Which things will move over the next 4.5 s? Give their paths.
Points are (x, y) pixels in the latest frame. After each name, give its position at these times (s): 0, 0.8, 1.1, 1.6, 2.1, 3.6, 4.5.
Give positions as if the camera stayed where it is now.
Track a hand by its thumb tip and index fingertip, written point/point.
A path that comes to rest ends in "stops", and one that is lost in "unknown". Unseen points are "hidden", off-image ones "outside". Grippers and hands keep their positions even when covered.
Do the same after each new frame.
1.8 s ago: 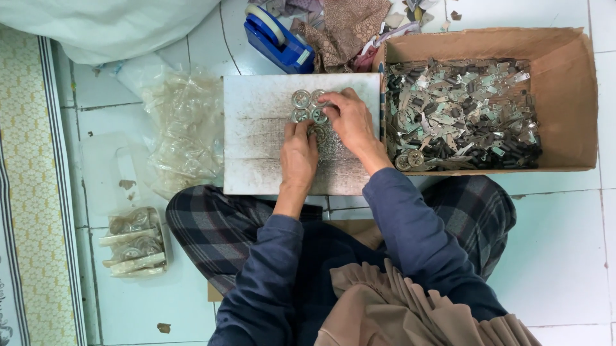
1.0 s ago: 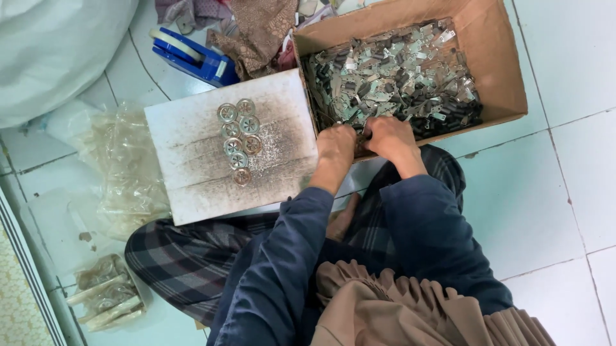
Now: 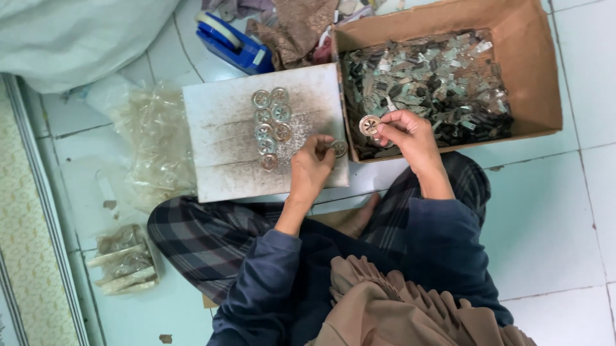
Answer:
small clear plastic bag: hidden hidden hidden hidden (163, 162) (145, 188) (195, 197)
round metal ornament: (339, 148) (271, 164) (264, 162) (270, 171) (275, 179) (275, 179) hidden
round metal ornament: (370, 125) (278, 145) (270, 145) (273, 151) (277, 157) stops
left hand: (331, 151)/(331, 141) (275, 167)/(268, 157) (277, 161)/(275, 150) (191, 175)/(188, 167) (163, 184)/(148, 179) (171, 210)/(171, 205) (186, 208)/(172, 186)
right hand: (377, 128)/(378, 123) (290, 145)/(289, 138) (283, 143)/(280, 136) (230, 159)/(224, 155) (190, 180)/(180, 170) (185, 196)/(157, 194) (214, 193)/(201, 183)

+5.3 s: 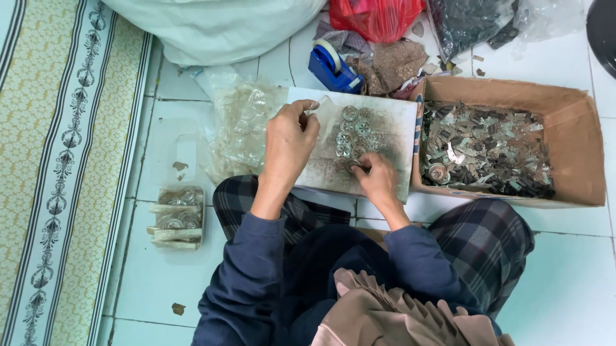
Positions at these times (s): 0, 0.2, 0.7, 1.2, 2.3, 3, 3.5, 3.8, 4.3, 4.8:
small clear plastic bag: (326, 120) (331, 122) (339, 120) (332, 119) (340, 118) (329, 108) (327, 115) (337, 125) (320, 112) (328, 116)
round metal ornament: (355, 167) (371, 150) hidden hidden hidden hidden hidden hidden hidden hidden
round metal ornament: (341, 164) (341, 164) (341, 164) (341, 164) hidden (343, 162) (354, 152) (347, 106) hidden hidden
left hand: (307, 119)/(312, 106) (318, 115)/(321, 102) (318, 110)/(326, 88) (313, 115)/(323, 95) (319, 105)/(327, 79) (312, 93)/(317, 80) (310, 103)/(315, 88) (321, 112)/(327, 99) (304, 96)/(309, 81) (310, 106)/(316, 91)
right hand: (353, 169)/(362, 163) (368, 148)/(374, 145) (374, 98)/(378, 91) (357, 156)/(365, 150) (360, 97)/(364, 91) (340, 166)/(349, 158) (355, 151)/(360, 147) (351, 107)/(357, 94) (359, 143)/(369, 135) (363, 145)/(369, 141)

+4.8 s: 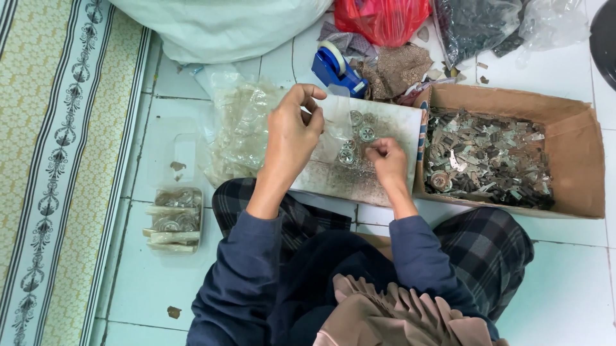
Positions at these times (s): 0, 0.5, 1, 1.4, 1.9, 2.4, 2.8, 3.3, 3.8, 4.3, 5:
small clear plastic bag: (333, 123) (346, 129) (337, 130) (343, 122) (345, 120) (331, 127) (340, 120) stops
round metal ornament: (369, 151) (360, 114) hidden hidden hidden hidden hidden hidden hidden hidden hidden
round metal ornament: (355, 118) (355, 118) (355, 118) (355, 118) (355, 118) (355, 118) hidden hidden hidden (363, 126) (386, 99)
left hand: (316, 113)/(322, 98) (330, 114)/(337, 98) (323, 116)/(329, 100) (324, 106)/(331, 88) (326, 104)/(332, 85) (316, 110)/(320, 93) (321, 104)/(327, 84) (319, 102)/(325, 82) (322, 111)/(328, 92) (315, 105)/(320, 84) (317, 112)/(322, 93)
right hand: (365, 152)/(371, 148) (356, 110)/(364, 101) (363, 135)/(377, 127) (374, 135)/(379, 132) (368, 100)/(370, 93) (370, 119)/(377, 108) (368, 121)/(377, 108) (370, 129)/(380, 125) (376, 106)/(388, 88) (359, 128)/(368, 116) (386, 97)/(395, 90)

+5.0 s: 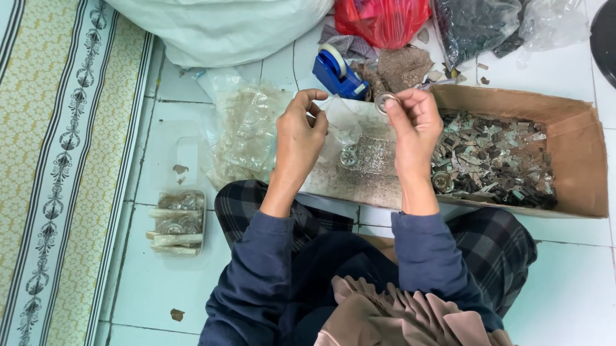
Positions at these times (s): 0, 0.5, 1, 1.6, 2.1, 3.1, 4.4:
round metal ornament: (357, 135) (357, 135) (360, 132) (374, 102) hidden hidden hidden
round metal ornament: (352, 148) (352, 148) (352, 148) (355, 146) (358, 145) (354, 109) hidden
round metal ornament: (349, 158) (349, 158) (349, 158) (349, 158) (349, 158) hidden (372, 113)
left hand: (319, 116)/(324, 98) (316, 105)/(321, 83) (313, 109)/(318, 88) (323, 116)/(328, 96) (321, 107)/(325, 86) (325, 113)/(331, 93) (327, 116)/(331, 97)
right hand: (388, 101)/(396, 94) (377, 96)/(378, 89) (361, 136)/(359, 123) (383, 101)/(385, 90) (353, 144)/(364, 143) (358, 106)/(367, 100) (380, 109)/(383, 101)

